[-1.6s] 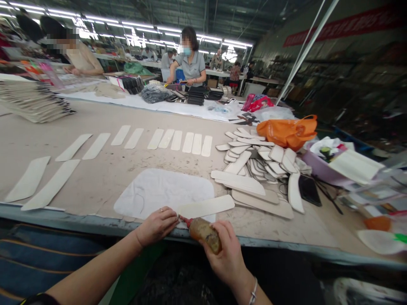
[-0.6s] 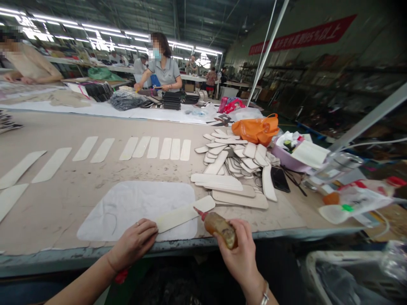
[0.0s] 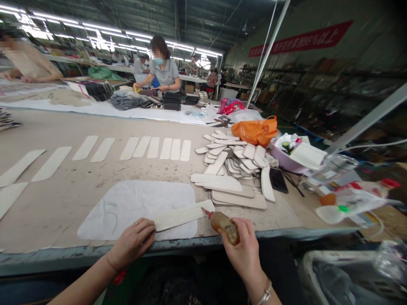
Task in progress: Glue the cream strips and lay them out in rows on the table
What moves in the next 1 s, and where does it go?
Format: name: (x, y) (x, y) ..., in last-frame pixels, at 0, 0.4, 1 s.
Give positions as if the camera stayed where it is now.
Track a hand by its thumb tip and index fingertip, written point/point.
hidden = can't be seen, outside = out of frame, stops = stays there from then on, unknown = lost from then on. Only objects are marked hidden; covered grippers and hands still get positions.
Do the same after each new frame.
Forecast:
glue bottle with red nozzle: (223, 225) (231, 221) (226, 221)
cream strip: (183, 216) (175, 215) (174, 215)
left hand: (153, 233)/(157, 232) (144, 234)/(147, 233) (144, 235)/(147, 233)
right hand: (225, 230)/(230, 220) (233, 224)/(240, 217) (228, 225)/(234, 216)

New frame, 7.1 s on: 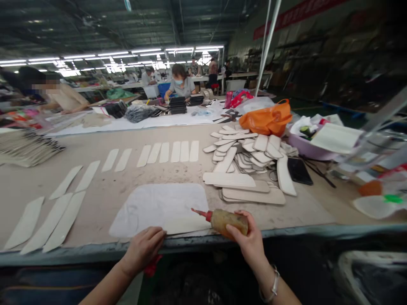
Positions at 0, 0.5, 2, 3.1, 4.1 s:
glue bottle with red nozzle: (228, 223) (193, 238) (194, 239) (258, 243) (258, 234)
cream strip: (188, 225) (194, 219) (196, 219) (198, 225) (199, 224)
right hand: (231, 226)/(238, 215) (196, 246)/(198, 232) (197, 246)/(199, 232) (256, 246)/(265, 237) (261, 237)/(269, 228)

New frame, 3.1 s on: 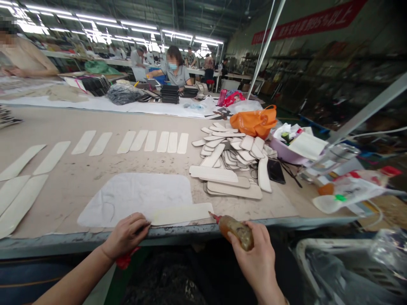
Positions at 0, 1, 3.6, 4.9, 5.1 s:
glue bottle with red nozzle: (235, 230) (236, 222) (236, 218) (243, 219) (232, 221)
cream strip: (180, 214) (179, 214) (69, 173) stops
cream strip: (214, 174) (214, 174) (214, 174) (205, 171) (176, 190)
left hand: (146, 227)/(149, 226) (148, 227)/(150, 225) (135, 170)/(135, 170) (178, 174)/(177, 177) (151, 205)/(149, 209)
right hand: (233, 232)/(242, 225) (238, 225)/(246, 218) (241, 219)/(245, 212) (248, 221)/(252, 212) (235, 221)/(239, 212)

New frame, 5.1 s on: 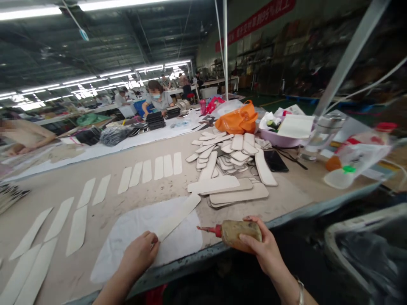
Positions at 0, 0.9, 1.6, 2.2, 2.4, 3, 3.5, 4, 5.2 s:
glue bottle with red nozzle: (240, 235) (191, 239) (153, 254) (196, 225) (202, 218) (161, 250) (176, 246) (204, 223) (202, 212)
cream strip: (178, 217) (155, 235) (152, 235) (156, 234) (155, 233) (156, 230) (158, 229) (159, 230) (164, 227)
left hand: (157, 240)/(156, 245) (139, 259)/(148, 254) (136, 264)/(144, 260) (138, 263)/(145, 258) (138, 263)/(145, 258) (137, 264)/(144, 259) (138, 262)/(144, 258) (139, 260)/(144, 256) (142, 257)/(146, 254)
right hand: (242, 235)/(246, 221) (190, 241)/(199, 223) (157, 257)/(158, 244) (196, 228)/(201, 218) (202, 221)/(209, 212) (164, 254)/(166, 240) (180, 250)/(181, 237) (204, 225)/(210, 215) (202, 214)/(208, 205)

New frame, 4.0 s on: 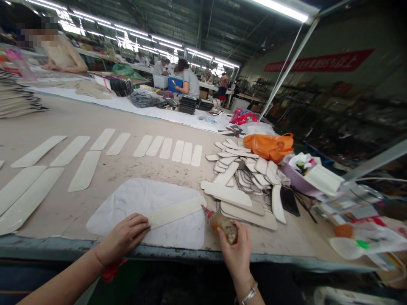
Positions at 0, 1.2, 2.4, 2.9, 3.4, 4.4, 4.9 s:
glue bottle with red nozzle: (223, 227) (223, 215) (232, 232) (243, 231) (277, 231) (250, 232) (193, 242)
cream strip: (176, 212) (177, 211) (110, 186) (109, 172) (105, 176) stops
cream strip: (226, 192) (226, 192) (226, 192) (226, 192) (226, 192) (191, 203) (182, 215)
left hand: (147, 230)/(152, 229) (149, 228)/(153, 227) (90, 211)/(88, 213) (99, 194)/(101, 194) (156, 183)/(155, 181) (168, 210)/(169, 209) (146, 239)/(154, 235)
right hand: (223, 229)/(232, 222) (223, 218)/(231, 212) (234, 232)/(241, 224) (244, 233)/(250, 226) (284, 234)/(287, 231) (253, 232)/(259, 226) (194, 247)/(202, 235)

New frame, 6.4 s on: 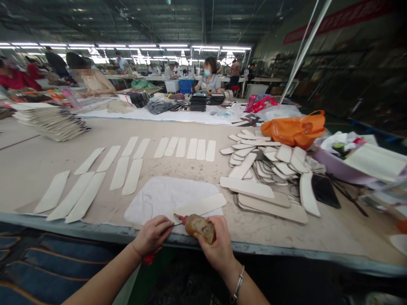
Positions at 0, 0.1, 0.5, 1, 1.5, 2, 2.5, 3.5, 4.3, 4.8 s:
glue bottle with red nozzle: (199, 228) (198, 228) (215, 231) (245, 221) (230, 223) (246, 214) (245, 224) (253, 223) (248, 219) (243, 218)
cream strip: (200, 207) (200, 207) (199, 209) (202, 209) (202, 209) (203, 209) (202, 209) (158, 186) (147, 167) (151, 171)
left hand: (170, 228)/(175, 224) (170, 228)/(175, 224) (170, 227)/(175, 224) (171, 227)/(175, 224) (172, 228)/(176, 225) (173, 228)/(176, 224) (171, 225)/(174, 226) (146, 206)/(147, 208) (149, 182)/(150, 183) (150, 193)/(151, 194)
right hand: (203, 232)/(208, 221) (201, 234)/(205, 222) (217, 237)/(221, 225) (244, 224)/(252, 217) (230, 227)/(237, 217) (245, 216)/(254, 210) (246, 225)/(254, 218) (253, 223)/(262, 217) (249, 220)/(256, 214) (243, 219)/(251, 213)

